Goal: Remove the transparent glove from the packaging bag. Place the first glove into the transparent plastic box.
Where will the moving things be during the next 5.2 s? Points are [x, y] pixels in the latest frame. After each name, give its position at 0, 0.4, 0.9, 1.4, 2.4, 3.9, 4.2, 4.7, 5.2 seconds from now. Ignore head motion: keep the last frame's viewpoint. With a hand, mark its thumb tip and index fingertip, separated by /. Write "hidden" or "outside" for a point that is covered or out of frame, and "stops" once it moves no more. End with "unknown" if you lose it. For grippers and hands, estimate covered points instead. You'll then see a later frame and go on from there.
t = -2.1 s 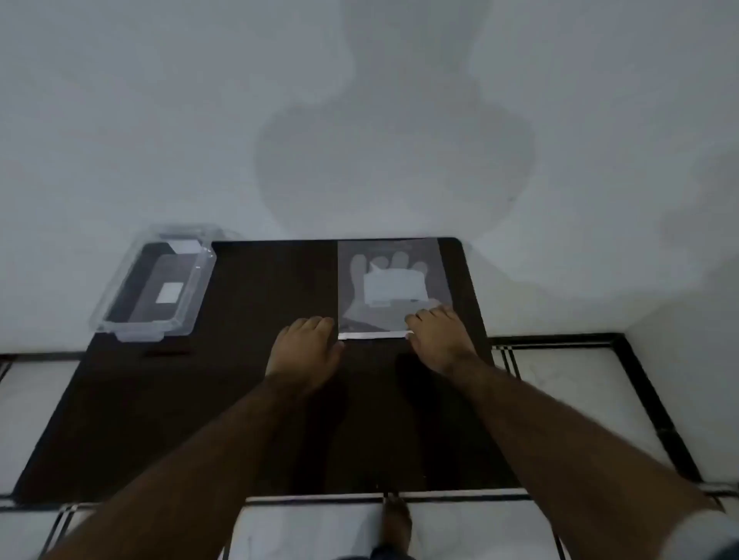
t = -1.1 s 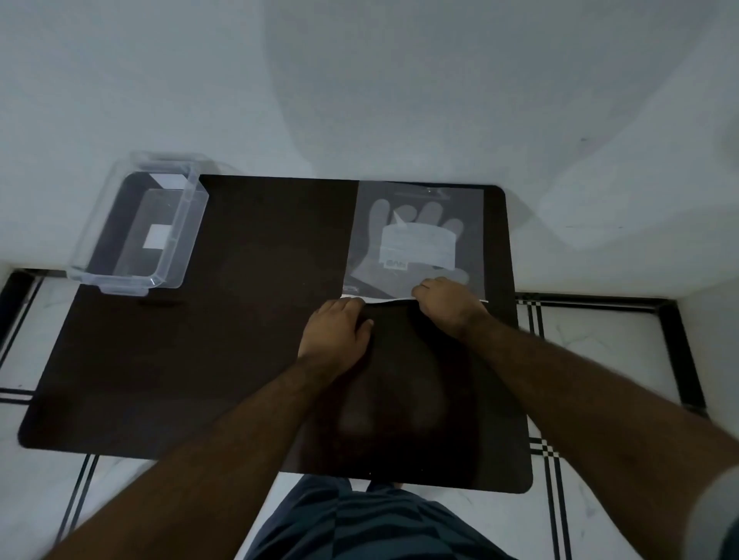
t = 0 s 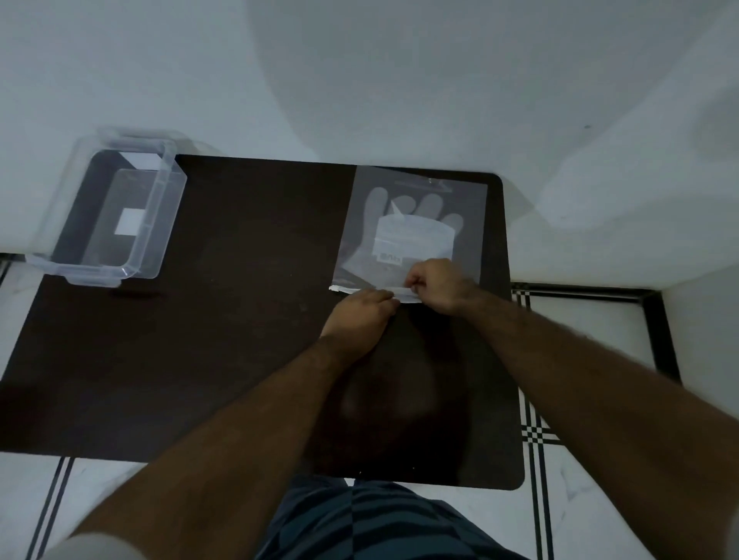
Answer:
transparent plastic glove: [404, 240] [404, 240] [404, 240] [406, 237] [400, 246] [342, 370] stops
transparent plastic glove: [404, 240] [404, 240] [404, 240] [406, 237] [400, 246] [342, 370] stops
left hand: [385, 316]/[390, 306] [397, 308]/[399, 291] [404, 296]/[404, 294] [406, 288]/[404, 285] [399, 292]/[403, 283] [335, 435]/[334, 436] [352, 468]/[339, 435] [309, 436]/[305, 394] [305, 437]/[303, 400]
right hand: [417, 286]/[408, 287] [425, 257]/[419, 254] [426, 257]/[419, 252] [425, 254]/[419, 253] [416, 242]/[419, 230] [370, 313]/[373, 282] [354, 337]/[352, 309] [355, 342]/[354, 322] [344, 352]/[337, 317]

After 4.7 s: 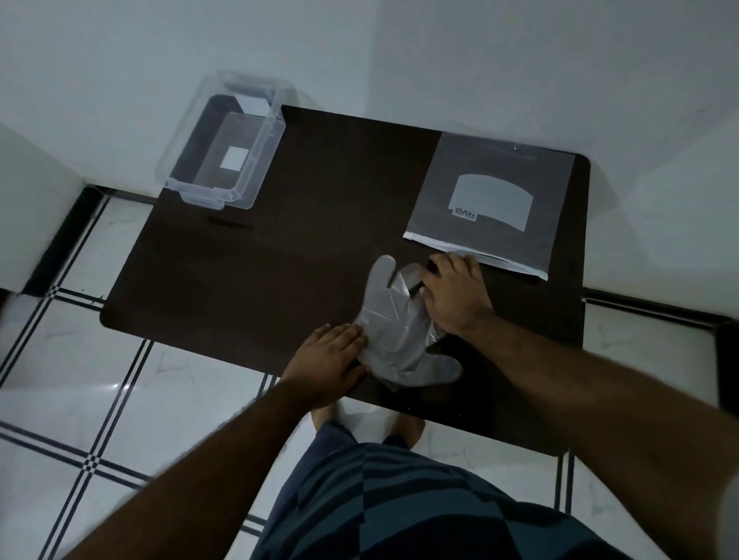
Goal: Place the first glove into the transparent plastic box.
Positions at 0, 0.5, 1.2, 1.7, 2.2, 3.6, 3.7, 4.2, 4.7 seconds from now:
transparent plastic glove: [400, 327] [396, 326] [395, 321] [393, 319] [391, 317] [395, 315] [393, 316] [385, 323] [392, 320]
transparent plastic glove: [400, 327] [397, 326] [401, 320] [401, 319] [399, 317] [400, 315] [396, 318] [376, 325] [383, 329]
left hand: [369, 363]/[367, 329] [364, 365]/[364, 335] [300, 340]/[309, 332] [302, 334]/[308, 330] [356, 322]/[358, 325] [344, 336]/[357, 330] [340, 342]/[347, 340] [340, 369]/[331, 365] [368, 329]/[378, 323]
right hand: [422, 290]/[422, 273] [410, 297]/[406, 267] [331, 341]/[342, 338] [342, 333]/[345, 332] [356, 337]/[359, 335] [373, 338]/[373, 335] [377, 335]/[379, 330] [410, 316]/[408, 313] [409, 317]/[409, 313]

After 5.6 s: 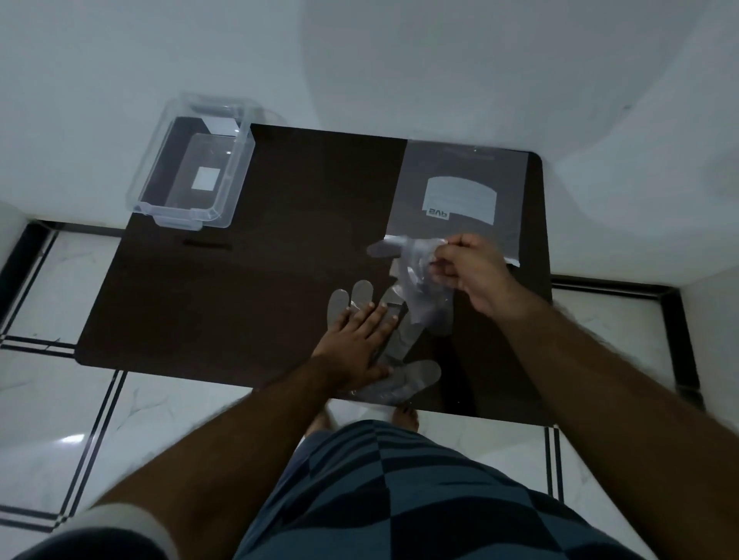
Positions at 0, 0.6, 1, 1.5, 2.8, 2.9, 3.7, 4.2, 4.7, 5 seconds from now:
transparent plastic glove: [421, 277] [443, 207] [407, 161] [224, 94] [162, 86] [169, 110] [194, 162] [204, 171] [209, 176] [210, 176]
left hand: [394, 366]/[393, 312] [396, 178]/[388, 128] [346, 104]/[350, 53] [138, 39]/[154, 14] [120, 101]/[125, 90] [129, 120]/[136, 110] [157, 189]/[161, 196] [172, 186]/[173, 187] [167, 194]/[173, 191] [165, 194]/[174, 189]
right hand: [438, 252]/[437, 248] [434, 163]/[428, 158] [373, 93]/[374, 53] [254, 98]/[245, 72] [181, 119]/[180, 120] [187, 135]/[189, 140] [191, 186]/[204, 186] [195, 183]/[200, 155] [192, 152]/[207, 135] [191, 141]/[203, 142]

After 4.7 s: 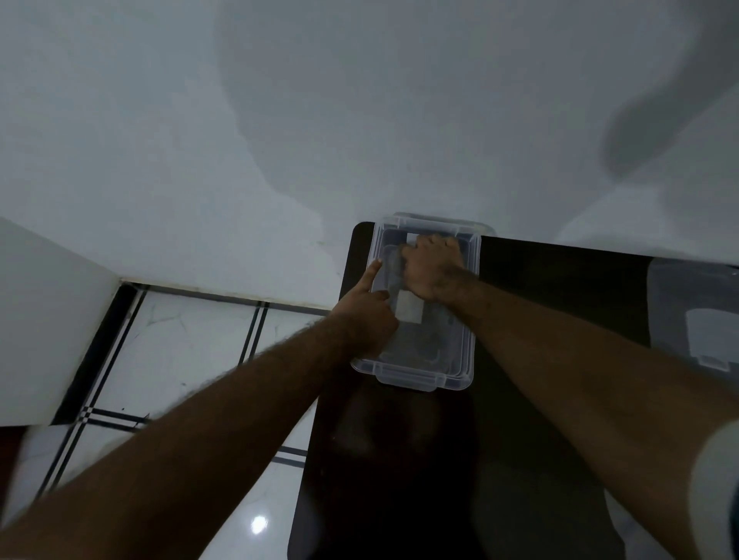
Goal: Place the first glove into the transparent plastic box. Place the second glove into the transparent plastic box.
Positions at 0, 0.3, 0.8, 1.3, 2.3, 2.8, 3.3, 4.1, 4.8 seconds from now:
transparent plastic glove: [418, 305] [419, 306] [425, 325] stops
transparent plastic glove: [633, 536] [633, 536] [633, 536] outside [656, 534] [557, 331] [469, 212] [435, 269] [464, 209]
left hand: [385, 338]/[382, 328] [383, 338]/[385, 326] [416, 352]/[418, 340] [617, 534]/[608, 517] outside [588, 282]/[575, 284] [451, 121]/[448, 126] [414, 224]/[411, 221] [412, 240]/[419, 226]
right hand: [400, 277]/[409, 253] [398, 264]/[404, 261] [478, 322]/[466, 309] [669, 525]/[657, 516] outside [657, 292]/[646, 292] [528, 142]/[522, 145] [481, 244]/[479, 248] [478, 252]/[474, 253]

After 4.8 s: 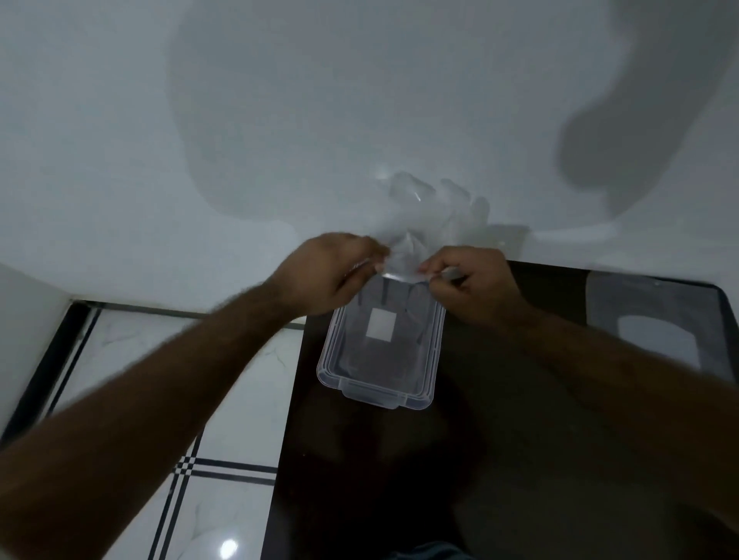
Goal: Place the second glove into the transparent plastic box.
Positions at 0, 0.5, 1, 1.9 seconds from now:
transparent plastic glove: [421, 231] [388, 300] [387, 319] [389, 318]
left hand: [373, 264]/[379, 250] [358, 332]/[358, 326] [366, 361]/[361, 354] [360, 343]/[355, 336]
right hand: [433, 274]/[430, 274] [403, 349]/[407, 345] [387, 337]/[387, 326] [400, 361]/[395, 340]

